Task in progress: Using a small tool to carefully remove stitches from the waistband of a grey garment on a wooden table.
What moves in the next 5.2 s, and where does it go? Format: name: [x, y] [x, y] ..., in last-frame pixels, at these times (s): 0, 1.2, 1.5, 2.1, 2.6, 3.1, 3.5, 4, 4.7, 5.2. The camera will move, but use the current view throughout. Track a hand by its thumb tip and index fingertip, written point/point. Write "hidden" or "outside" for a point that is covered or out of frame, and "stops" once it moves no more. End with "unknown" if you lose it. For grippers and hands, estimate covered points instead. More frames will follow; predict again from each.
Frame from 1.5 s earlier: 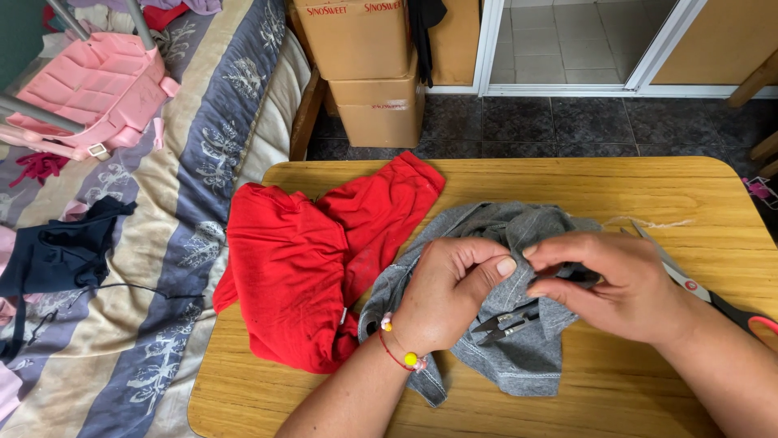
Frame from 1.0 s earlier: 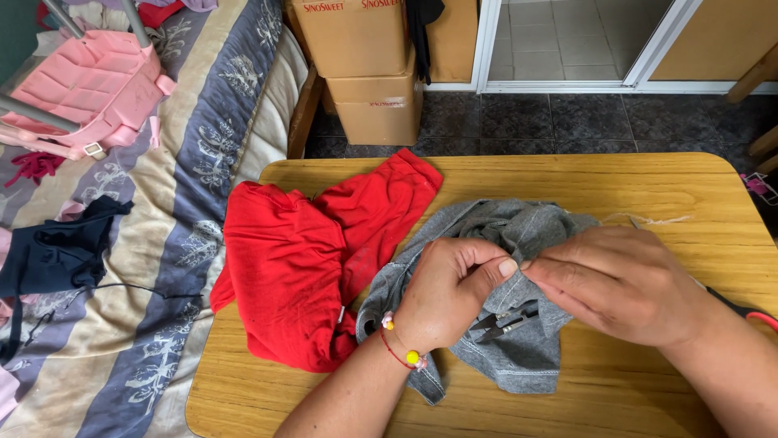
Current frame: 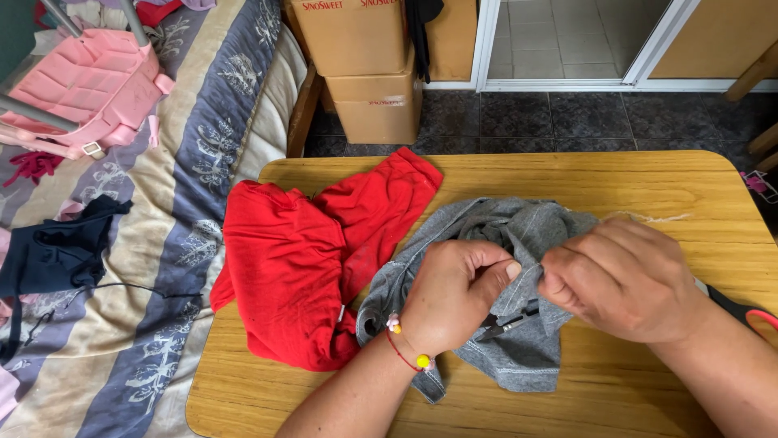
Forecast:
left hand: [517, 266]/[487, 293] [509, 256]/[495, 279] [483, 232]/[473, 254] [508, 248]/[496, 270] [532, 277]/[509, 285] [522, 258]/[512, 273] [515, 253]/[499, 276] [515, 254]/[493, 282] [514, 251]/[475, 277] [513, 255]/[500, 276]
right hand: [553, 253]/[558, 263] [526, 270]/[538, 282] [551, 284]/[551, 297] [530, 269]/[525, 228] [544, 243]/[539, 250] [543, 236]/[531, 221] [533, 276]/[530, 254] [543, 272]/[534, 261] [547, 266]/[539, 265] [557, 252]/[544, 252]

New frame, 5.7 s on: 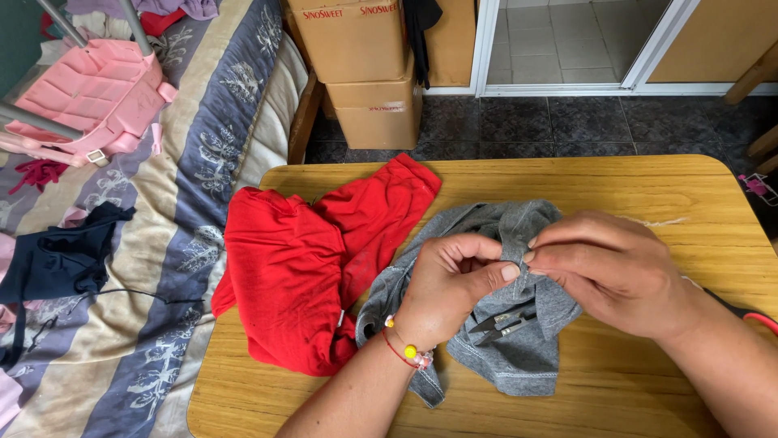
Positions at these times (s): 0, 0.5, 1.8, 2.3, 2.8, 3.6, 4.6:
left hand: [518, 273]/[505, 273] [518, 273]/[510, 272] [523, 278]/[517, 274] [521, 272]/[518, 279] [525, 275]/[518, 284] [524, 276]/[522, 279] [511, 260]/[509, 266]
right hand: [544, 269]/[530, 260] [546, 272]/[533, 269] [539, 282]/[534, 266] [541, 269]/[542, 270] [544, 275]/[550, 268] [544, 276]/[528, 271] [586, 240]/[598, 285]

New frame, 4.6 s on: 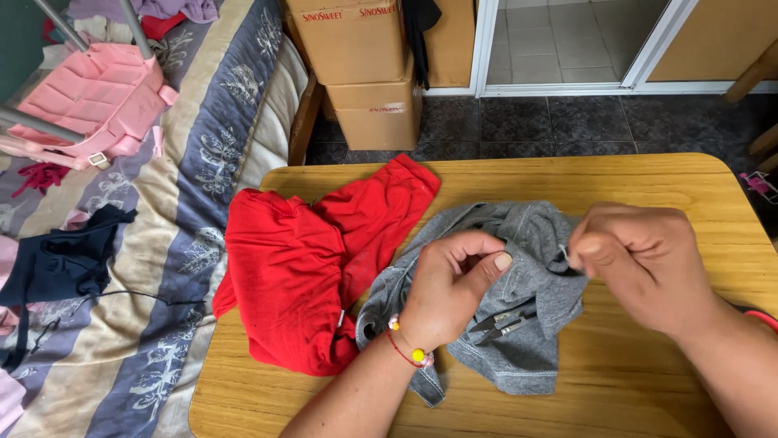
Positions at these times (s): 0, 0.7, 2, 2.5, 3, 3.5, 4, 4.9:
grey garment: [506, 294] [504, 294] [506, 299] [507, 298] [511, 301] [507, 299] [524, 309] [515, 303]
left hand: [509, 258]/[507, 264] [507, 260]/[502, 268] [483, 264]/[483, 277] [504, 257]/[521, 247] [497, 272]/[521, 267] [485, 262]/[505, 252] [535, 278]/[518, 277] [501, 253]/[497, 206]
right hand: [582, 238]/[595, 282] [563, 239]/[563, 235] [528, 255]/[526, 260] [528, 255]/[529, 261] [531, 250]/[534, 269] [534, 244]/[540, 259] [543, 231]/[547, 235] [537, 241]/[536, 243]

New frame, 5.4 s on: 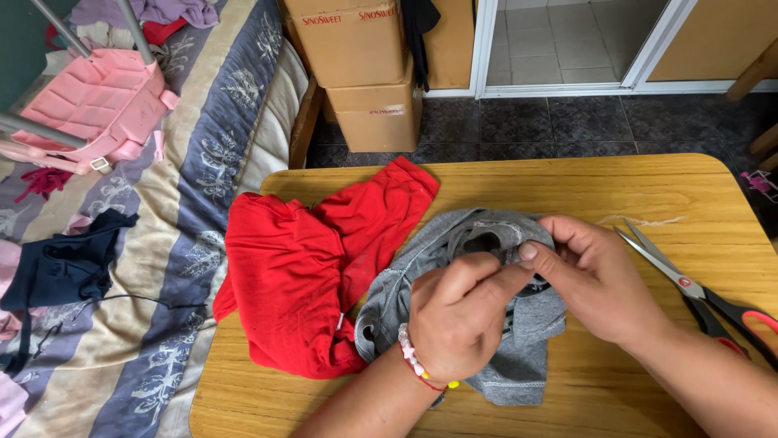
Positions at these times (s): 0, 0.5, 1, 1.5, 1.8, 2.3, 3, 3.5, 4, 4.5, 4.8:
grey garment: [517, 310] [503, 301] [501, 301] [499, 302] [500, 302] [501, 304] [484, 250] [482, 293] [491, 302] stops
small black thread snips: [490, 334] [490, 334] [490, 334] [490, 334] [490, 334] [490, 334] [478, 302] [520, 303] [517, 244] stops
left hand: [495, 280]/[530, 263] [505, 254]/[505, 247] [503, 251]/[499, 251] [503, 255]/[499, 264] [506, 257]/[499, 264] [521, 270]/[510, 266] [470, 183]/[464, 176] [469, 231]/[465, 226] [487, 244]/[482, 239] [491, 248]/[486, 240] [494, 250]/[489, 243]
right hand: [521, 250]/[516, 254] [521, 254]/[524, 270] [529, 243]/[533, 261] [517, 259]/[516, 264] [525, 248]/[538, 261] [509, 257]/[505, 243] [512, 303]/[508, 307] [512, 297]/[504, 309] [521, 257]/[518, 235] stops

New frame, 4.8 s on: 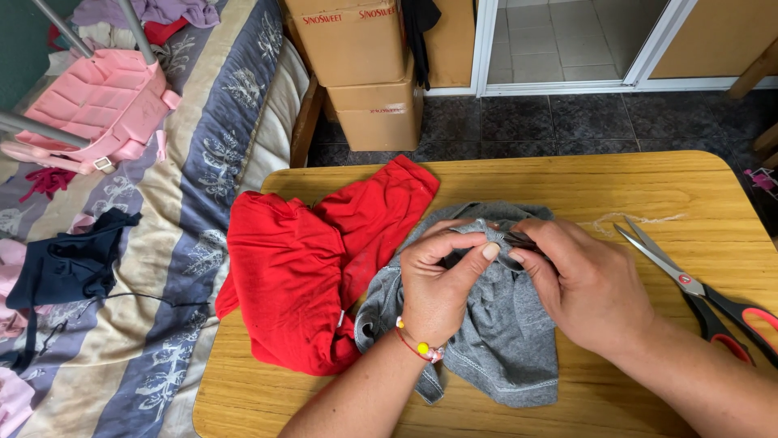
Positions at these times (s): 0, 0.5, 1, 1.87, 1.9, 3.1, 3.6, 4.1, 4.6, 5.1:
grey garment: [494, 298] [497, 299] [499, 302] [501, 302] [501, 302] [516, 311] [513, 307] [503, 310] stops
small black thread snips: [518, 240] [520, 241] [521, 246] [570, 230] [572, 231] [580, 239] [568, 252] [592, 224] [562, 255] [560, 240]
left hand: [496, 247]/[490, 239] [501, 248]/[497, 246] [506, 252]/[505, 250] [506, 263]/[501, 259] [506, 263]/[501, 260] [526, 272]/[511, 261] [507, 260]/[501, 259] [514, 266]/[509, 273] [507, 254]/[501, 267] [503, 257]/[505, 254]
right hand: [519, 252]/[520, 234] [516, 258]/[518, 237] [516, 260]/[516, 256] [530, 243]/[544, 255] [531, 244]/[546, 254] [533, 240]/[542, 236] [526, 252]/[528, 243] [550, 224]/[558, 218] [528, 263]/[526, 248] [532, 251]/[533, 231]

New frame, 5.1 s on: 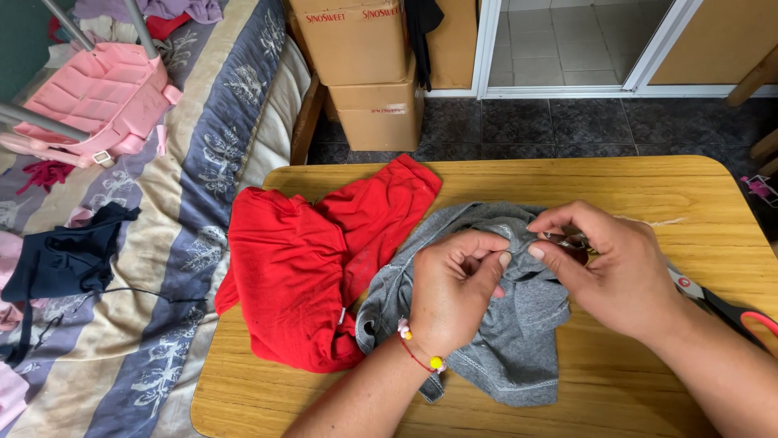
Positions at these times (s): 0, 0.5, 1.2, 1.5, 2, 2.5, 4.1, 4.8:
grey garment: [503, 304] [500, 302] [497, 297] [497, 297] [499, 298] [501, 300] [509, 289] [557, 286]
small black thread snips: [564, 240] [569, 227] [521, 242] [521, 241] [525, 241] [520, 242] [634, 182] [724, 150]
left hand: [507, 256]/[508, 253] [514, 259]/[511, 253] [499, 245]/[498, 238] [502, 247]/[501, 243] [507, 248]/[505, 242] [511, 252]/[510, 249] [460, 264]/[470, 247] [518, 294]/[515, 267]
right hand: [536, 250]/[537, 230] [535, 242]/[546, 227] [525, 253]/[517, 225] [522, 253]/[519, 222] [521, 253]/[521, 224] [523, 260]/[519, 221] [592, 200]/[603, 203] [682, 156]/[692, 162]

